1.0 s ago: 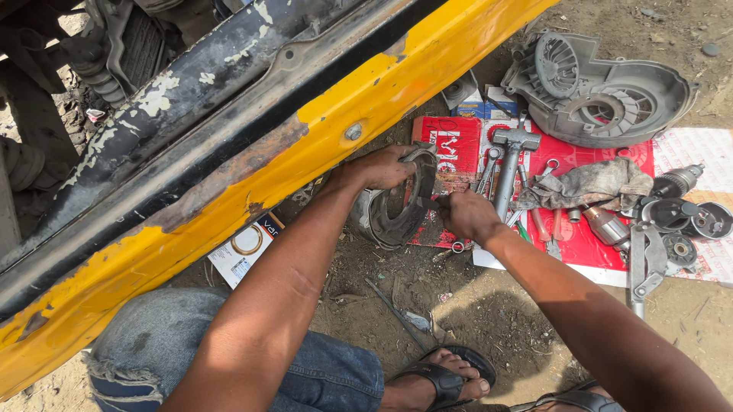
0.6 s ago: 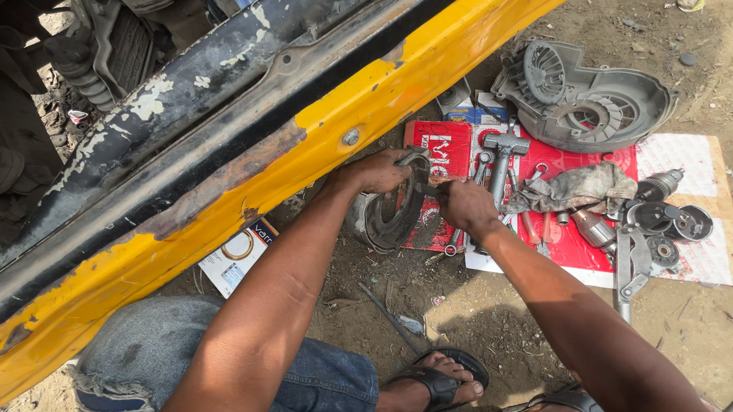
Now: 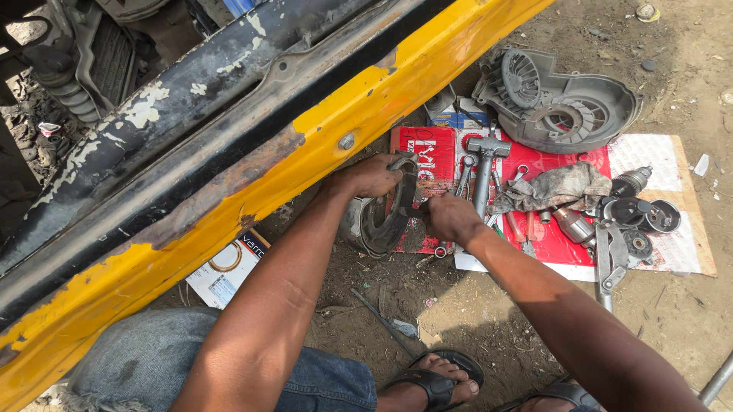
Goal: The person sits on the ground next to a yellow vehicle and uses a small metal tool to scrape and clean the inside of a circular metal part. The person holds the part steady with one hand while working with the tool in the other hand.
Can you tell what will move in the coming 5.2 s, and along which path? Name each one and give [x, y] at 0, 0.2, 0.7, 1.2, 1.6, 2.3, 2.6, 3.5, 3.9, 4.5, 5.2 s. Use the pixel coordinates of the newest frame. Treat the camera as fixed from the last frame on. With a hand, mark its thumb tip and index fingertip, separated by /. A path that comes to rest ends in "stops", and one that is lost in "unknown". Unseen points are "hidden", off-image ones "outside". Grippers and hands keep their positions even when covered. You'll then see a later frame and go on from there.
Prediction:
circular gray metal housing ring: [381, 208] [382, 208] [382, 208] [381, 209] [381, 211] [379, 209] [375, 208] [435, 160] [399, 162] [380, 163] [397, 186]
flat metal scraper blade: [418, 213] [418, 214] [410, 228] [420, 215] [409, 239] [404, 248] [438, 188] [492, 185] [525, 211] [518, 202] [518, 202]
steel hammer: [484, 177] [484, 177] [484, 177] [484, 177] [484, 177] [484, 177] [484, 177] [484, 177] [484, 177] [484, 179] [444, 210]
left hand: [399, 176]/[400, 158] [400, 174]/[397, 158] [400, 175]/[395, 157] [397, 177]/[392, 161] [397, 177]/[392, 158] [396, 173]/[391, 157] [388, 171]/[390, 163] [451, 190]/[466, 149] [423, 184]/[434, 141] [403, 181]/[411, 137] [413, 205]/[439, 195]
right hand: [427, 213]/[434, 210] [430, 215]/[433, 217] [418, 231]/[421, 225] [428, 220]/[429, 224] [417, 246]/[425, 239] [413, 252]/[416, 244] [449, 199]/[444, 192] [504, 206]/[502, 186] [470, 193]/[483, 176] [464, 193]/[477, 200] [449, 220]/[426, 172]

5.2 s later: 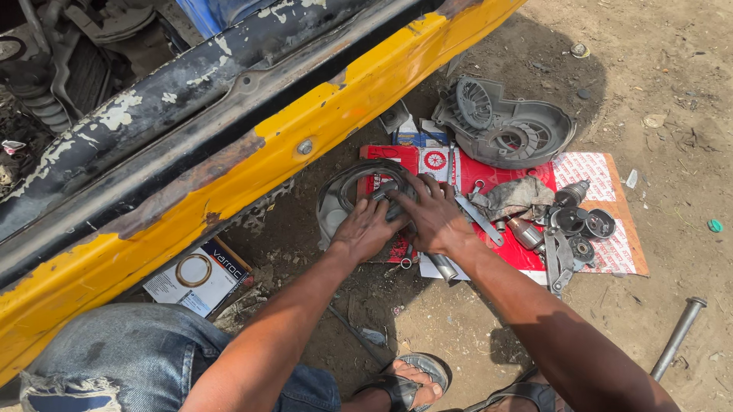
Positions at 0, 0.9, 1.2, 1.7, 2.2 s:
circular gray metal housing ring: [369, 206] [384, 205] [392, 200] stops
left hand: [385, 224]/[409, 215] [394, 246]/[407, 242] [403, 242]/[414, 238] [397, 242]/[413, 241] [397, 244]/[411, 245]
right hand: [419, 237]/[396, 193] [413, 230]/[400, 209] [423, 228]/[408, 203] [417, 225]/[405, 204] [420, 233]/[411, 213]

